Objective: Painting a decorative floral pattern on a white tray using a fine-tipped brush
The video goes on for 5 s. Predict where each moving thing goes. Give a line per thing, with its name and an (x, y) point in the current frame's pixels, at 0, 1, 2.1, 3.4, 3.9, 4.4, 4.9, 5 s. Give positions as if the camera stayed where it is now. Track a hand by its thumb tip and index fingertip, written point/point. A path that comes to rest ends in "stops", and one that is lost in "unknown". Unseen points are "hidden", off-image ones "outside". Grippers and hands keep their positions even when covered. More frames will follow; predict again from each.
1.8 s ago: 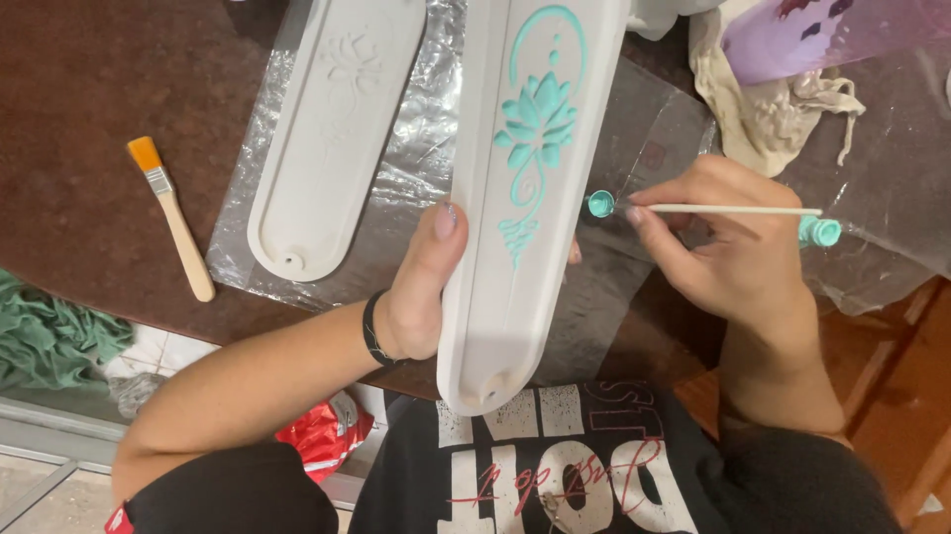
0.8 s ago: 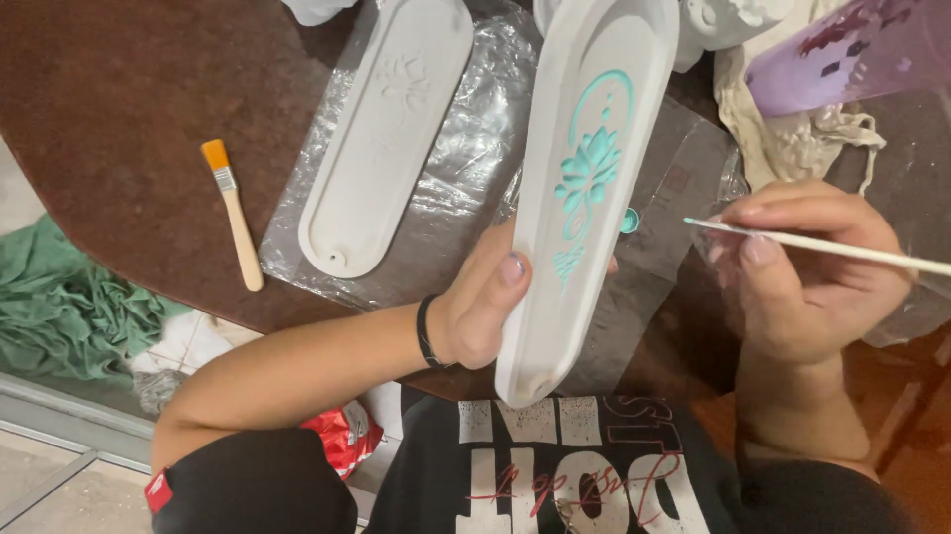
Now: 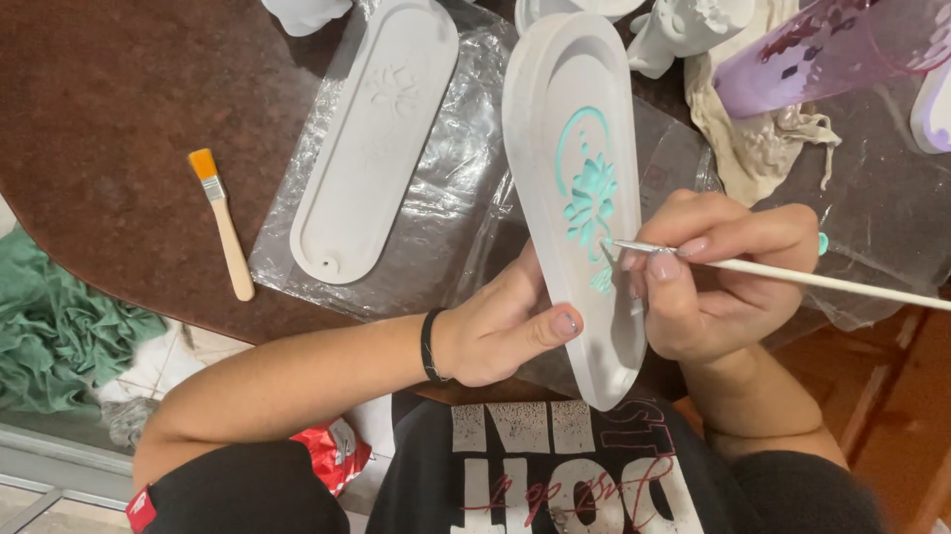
fine-tipped paintbrush with white handle: (788, 276) (777, 276) (771, 275) (772, 277) stops
right hand: (664, 240)/(703, 249) (653, 245)/(695, 250) (652, 243)/(693, 248) (659, 240)/(703, 254) (651, 251)/(681, 256) stops

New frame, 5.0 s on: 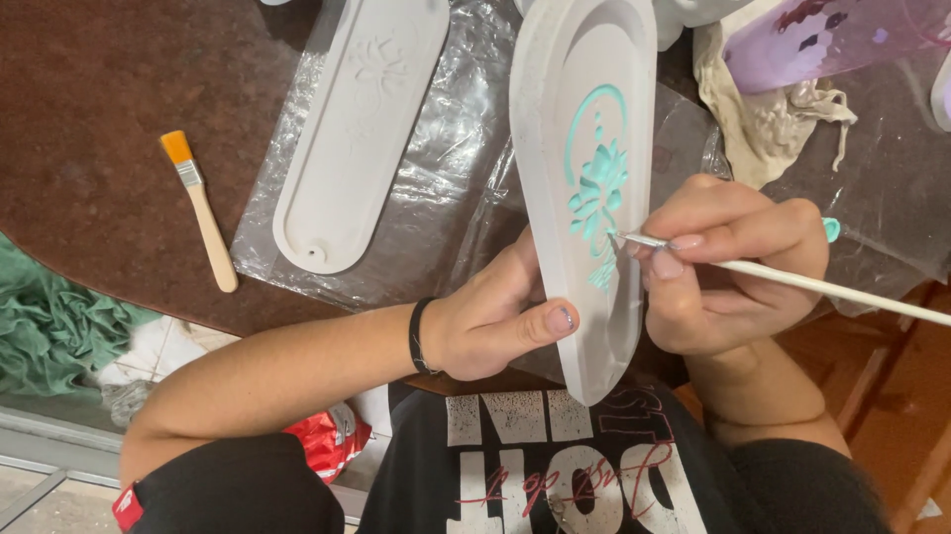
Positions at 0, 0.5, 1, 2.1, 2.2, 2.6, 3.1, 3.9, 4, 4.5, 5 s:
fine-tipped paintbrush with white handle: (794, 279) (791, 284) (787, 295) stops
right hand: (659, 241)/(699, 244) (663, 247)/(701, 246) (653, 256)/(681, 254) (648, 256)/(674, 258) (648, 260)/(683, 259) (651, 258)/(686, 257) (647, 258)/(684, 261) (653, 257)/(685, 258) stops

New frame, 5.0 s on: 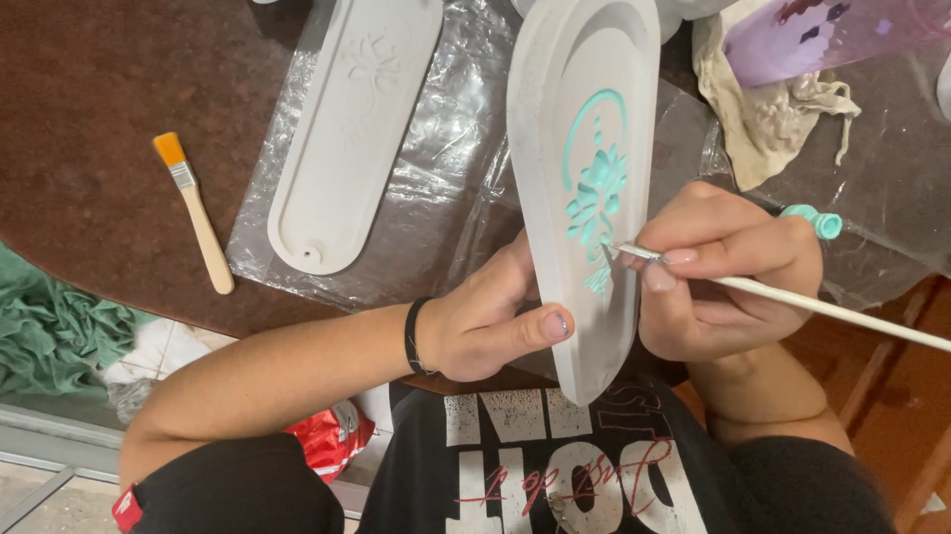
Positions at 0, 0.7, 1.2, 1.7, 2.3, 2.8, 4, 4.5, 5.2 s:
white oblong tray with turquoise lotus pattern: (587, 205) (588, 206) (588, 199) (558, 156) (563, 162) (569, 160) (530, 184) (537, 194) (580, 253)
fine-tipped paintbrush with white handle: (788, 297) (785, 297) (812, 281) (931, 208) (916, 213) (926, 217) (696, 196) (674, 201) (838, 259)
left hand: (562, 316)/(607, 237) (559, 316)/(607, 238) (542, 292)/(614, 229) (456, 171)/(612, 184) (470, 184)/(619, 197) (479, 181)/(626, 190) (461, 156)/(571, 142) (475, 171)/(571, 150) (527, 224)/(619, 218)
right hand: (652, 250)/(681, 257) (651, 256)/(683, 257) (708, 251)/(765, 253) (911, 194)/(908, 177) (911, 205)/(875, 181) (906, 192)/(879, 178) (635, 191)/(635, 191) (616, 190)/(624, 189) (730, 229)/(754, 223)

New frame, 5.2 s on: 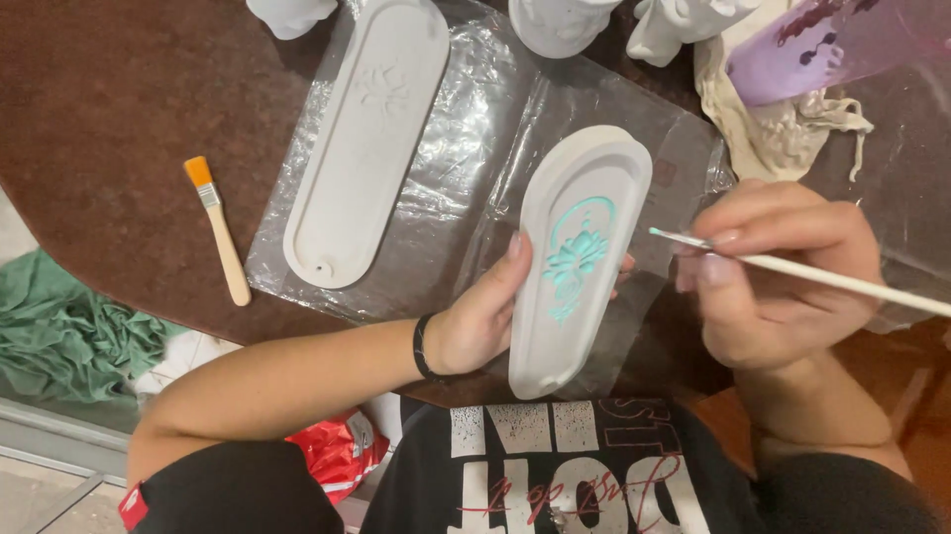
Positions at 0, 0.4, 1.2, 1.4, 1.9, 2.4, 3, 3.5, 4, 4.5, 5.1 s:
fine-tipped paintbrush with white handle: (810, 271) (761, 303) (747, 300) (747, 301) (746, 300) (746, 298) (747, 288) stops
left hand: (520, 238)/(612, 235) (528, 261)/(606, 241) (524, 266)/(605, 233) (521, 265)/(607, 238) (518, 264)/(607, 234) (518, 260)/(606, 228) (522, 266)/(606, 231) stops
right hand: (708, 243)/(731, 238) (645, 260)/(663, 258) (631, 253)/(647, 255) (639, 253)/(653, 257) (637, 253)/(659, 256) (632, 250)/(654, 251) (642, 243)/(674, 243) (643, 244)/(664, 242) (644, 242)/(668, 243) (648, 237)/(674, 240) (648, 237)/(681, 236)

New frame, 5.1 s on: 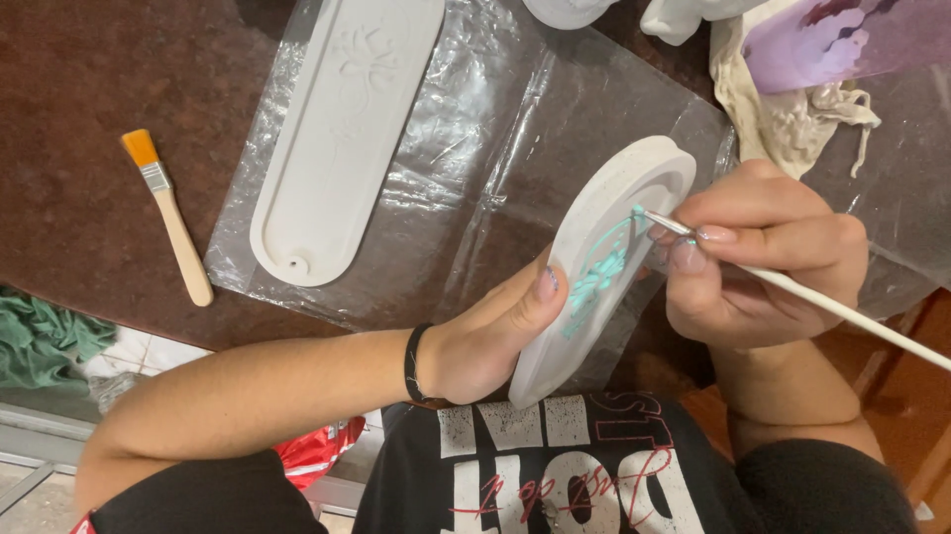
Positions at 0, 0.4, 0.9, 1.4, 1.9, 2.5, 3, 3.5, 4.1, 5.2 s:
white oblong tray with turquoise lotus pattern: (594, 276) (595, 276) (595, 276) (594, 278) (591, 275) (573, 251) (544, 215) (535, 213) (538, 213) (574, 254)
fine-tipped paintbrush with white handle: (802, 291) (804, 291) (804, 290) (817, 276) (805, 289) (871, 274) (880, 166) (708, 223) (698, 220) (858, 224)
left hand: (553, 275)/(629, 221) (555, 276)/(624, 225) (554, 277)/(625, 222) (549, 271)/(629, 227) (548, 265)/(627, 228) (504, 188)/(628, 206) (468, 151)/(596, 164) (467, 149)/(580, 161) (472, 146)/(584, 167) (515, 224)/(621, 226)
right hand: (685, 233)/(727, 235) (689, 233)/(730, 235) (683, 234)/(719, 237) (732, 245)/(762, 227) (710, 249)/(710, 235) (829, 247)/(839, 241) (869, 183)/outside (694, 221)/(671, 216) (683, 217)/(660, 219) (889, 218)/outside

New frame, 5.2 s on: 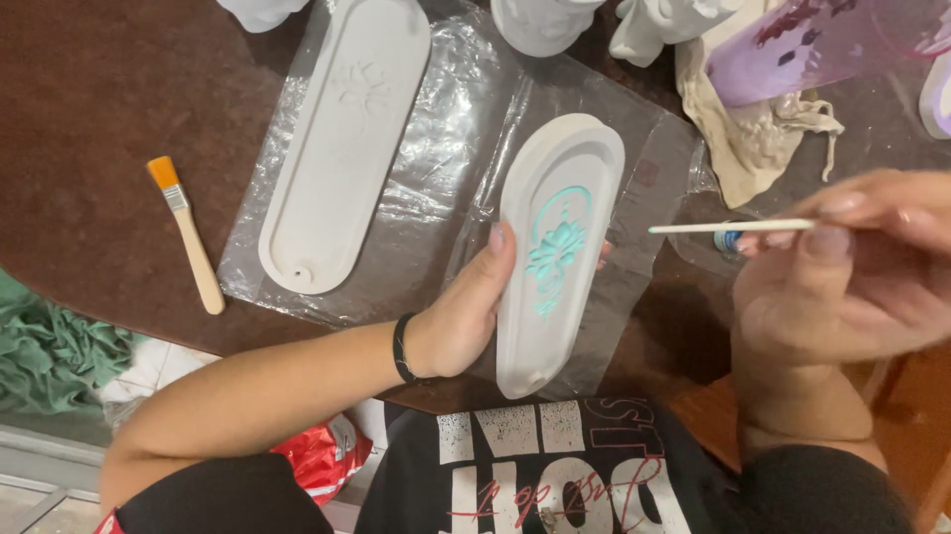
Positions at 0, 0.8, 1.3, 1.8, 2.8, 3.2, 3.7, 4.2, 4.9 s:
white oblong tray with turquoise lotus pattern: (553, 260) (545, 266) (547, 267) (536, 252) (512, 182) (516, 188) (512, 193) stops
fine-tipped paintbrush with white handle: (802, 224) (744, 258) (753, 259) (804, 218) (693, 202) (680, 203) (754, 226) (624, 327) (611, 322)
left hand: (496, 232)/(597, 235) (490, 248)/(598, 250) (493, 248)/(597, 250) (474, 205)/(579, 209) (441, 124)/(556, 142) (446, 129)/(560, 149) (444, 137)/(555, 153) (450, 145)/(555, 166) (452, 143)/(542, 168)
right hand: (830, 218)/(892, 212) (712, 243)/(760, 275) (714, 244)/(758, 271) (877, 240)/(853, 224) (630, 195)/(622, 198) (619, 194)/(612, 196) (679, 210)/(677, 210) (552, 291)/(578, 288) (542, 287)/(566, 290)

